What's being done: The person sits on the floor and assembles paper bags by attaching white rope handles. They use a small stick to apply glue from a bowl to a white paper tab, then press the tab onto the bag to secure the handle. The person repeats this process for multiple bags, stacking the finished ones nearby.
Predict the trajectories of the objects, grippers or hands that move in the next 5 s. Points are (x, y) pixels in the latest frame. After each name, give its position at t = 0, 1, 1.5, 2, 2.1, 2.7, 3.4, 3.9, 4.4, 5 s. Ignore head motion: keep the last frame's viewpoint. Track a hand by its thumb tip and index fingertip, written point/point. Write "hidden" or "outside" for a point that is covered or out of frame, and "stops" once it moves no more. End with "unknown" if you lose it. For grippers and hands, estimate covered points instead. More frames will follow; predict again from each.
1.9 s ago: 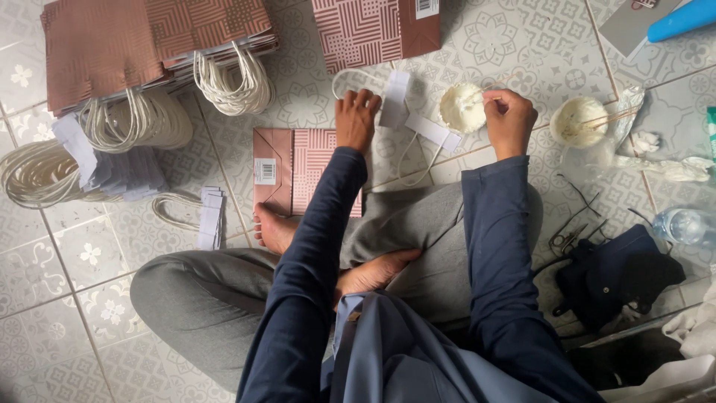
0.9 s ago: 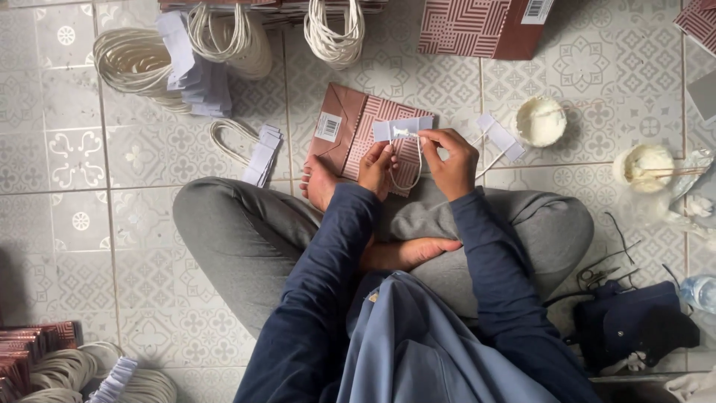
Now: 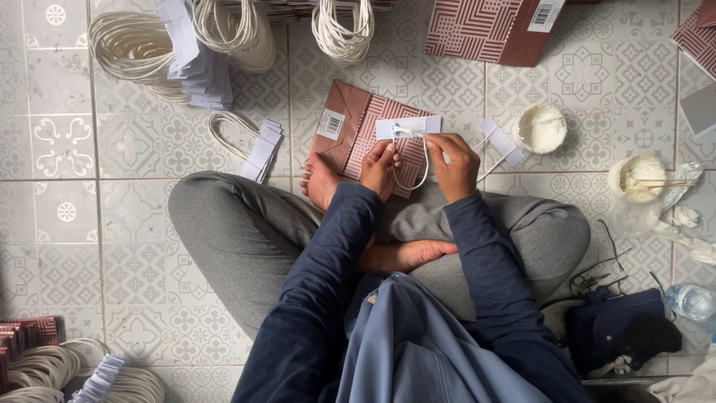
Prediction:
white rope handle with paper tab: (409, 147) (404, 143) (401, 143) (401, 141) (401, 141) (399, 141) (400, 140) (408, 144) (443, 141) (476, 118)
small blue-tipped glue stick: (417, 133) (409, 138) (430, 132) (405, 142) (414, 136) (441, 128) (526, 111) (552, 145) stops
left hand: (394, 144)/(397, 143) (390, 143)/(394, 139) (388, 141)/(391, 137) (386, 140)/(390, 137) (386, 140)/(390, 137) (385, 140)/(389, 137) (386, 141)/(387, 138) (390, 142)/(393, 140) (423, 134)/(426, 132) (407, 146)/(386, 112)
right hand: (430, 141)/(423, 136) (415, 151)/(414, 146) (445, 145)/(442, 141) (422, 152)/(415, 150) (432, 149)/(427, 146) (455, 143)/(452, 140) (538, 135)/(540, 129) (576, 152)/(576, 142) (421, 158)/(422, 151) (483, 124)/(488, 109)

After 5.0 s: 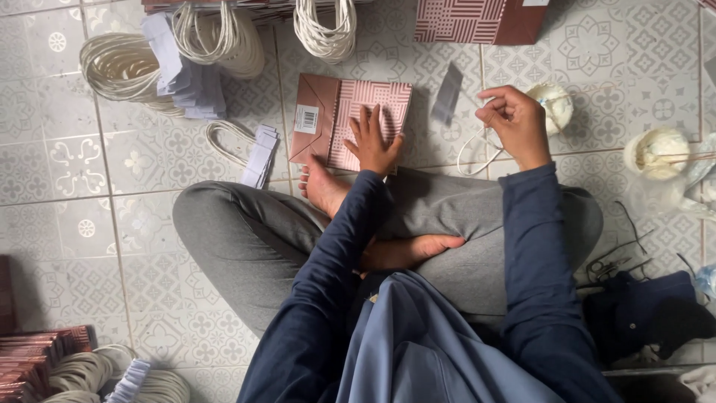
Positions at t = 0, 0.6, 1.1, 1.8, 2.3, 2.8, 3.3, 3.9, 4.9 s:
white rope handle with paper tab: (468, 105) (425, 123) (416, 132) stops
left hand: (402, 139)/(378, 106) (387, 134)/(379, 107) (392, 136)/(382, 108) (391, 135)/(381, 107) (391, 136)/(382, 108) (392, 135)/(382, 108) (393, 137)/(382, 109) (394, 137)/(382, 109) (402, 142)/(394, 112)
right hand: (475, 111)/(480, 95) (436, 113)/(433, 110) (422, 120)/(420, 117) stops

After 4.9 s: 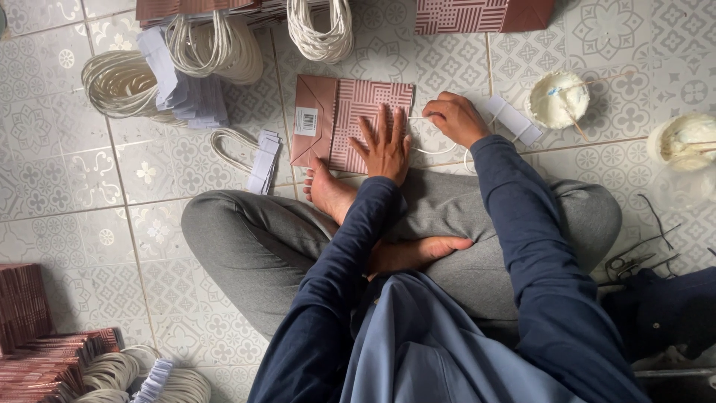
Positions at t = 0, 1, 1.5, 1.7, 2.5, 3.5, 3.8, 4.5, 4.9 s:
copper-pink patterned paper bag: (351, 124) (351, 124) (351, 124) (351, 124) (349, 120) (368, 106) (369, 111) (362, 110) (357, 111)
white rope handle with paper tab: (427, 134) (427, 128) (427, 128) (427, 128) (427, 128) (456, 107) (458, 109) (435, 90) (409, 89)
white rope handle with paper tab: (501, 129) (501, 129) (501, 129) (501, 129) (501, 129) (501, 129) (493, 135) (503, 112) (437, 119)
left hand: (409, 140)/(399, 110) (403, 114)/(401, 85) (408, 113)/(395, 85) (406, 112)/(396, 84) (411, 114)/(400, 85) (362, 150)/(336, 141) (381, 150)/(337, 131) (411, 116)/(413, 108) (392, 122)/(394, 112)
right hand: (430, 118)/(426, 115) (424, 105)/(417, 93) (413, 87)/(407, 84) (416, 88)/(409, 83) (414, 87)/(408, 80) (446, 144)/(438, 140) (493, 145)/(508, 161) (507, 120)/(509, 118) (457, 133)/(456, 126)

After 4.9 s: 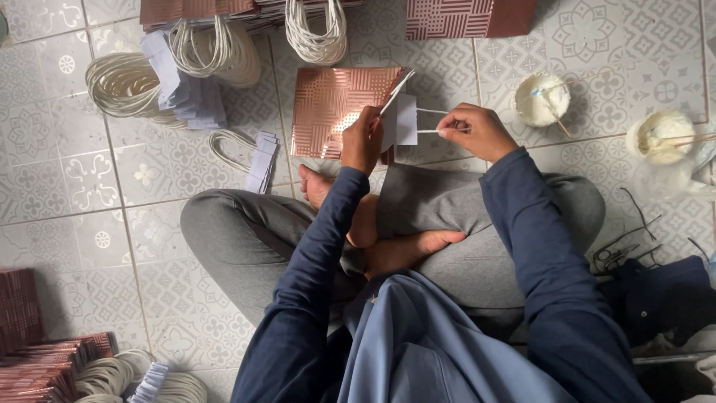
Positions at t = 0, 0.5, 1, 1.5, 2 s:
white rope handle with paper tab: (396, 92) (406, 101) (410, 109) stops
white rope handle with paper tab: (423, 120) (411, 125) (408, 131) stops
left hand: (380, 123)/(382, 113) (386, 127)/(387, 117) (389, 133)/(389, 115) stops
right hand: (442, 132)/(441, 126) (414, 132)/(414, 128) (411, 139)/(412, 137) (411, 139)/(411, 134) (410, 138)/(409, 131)

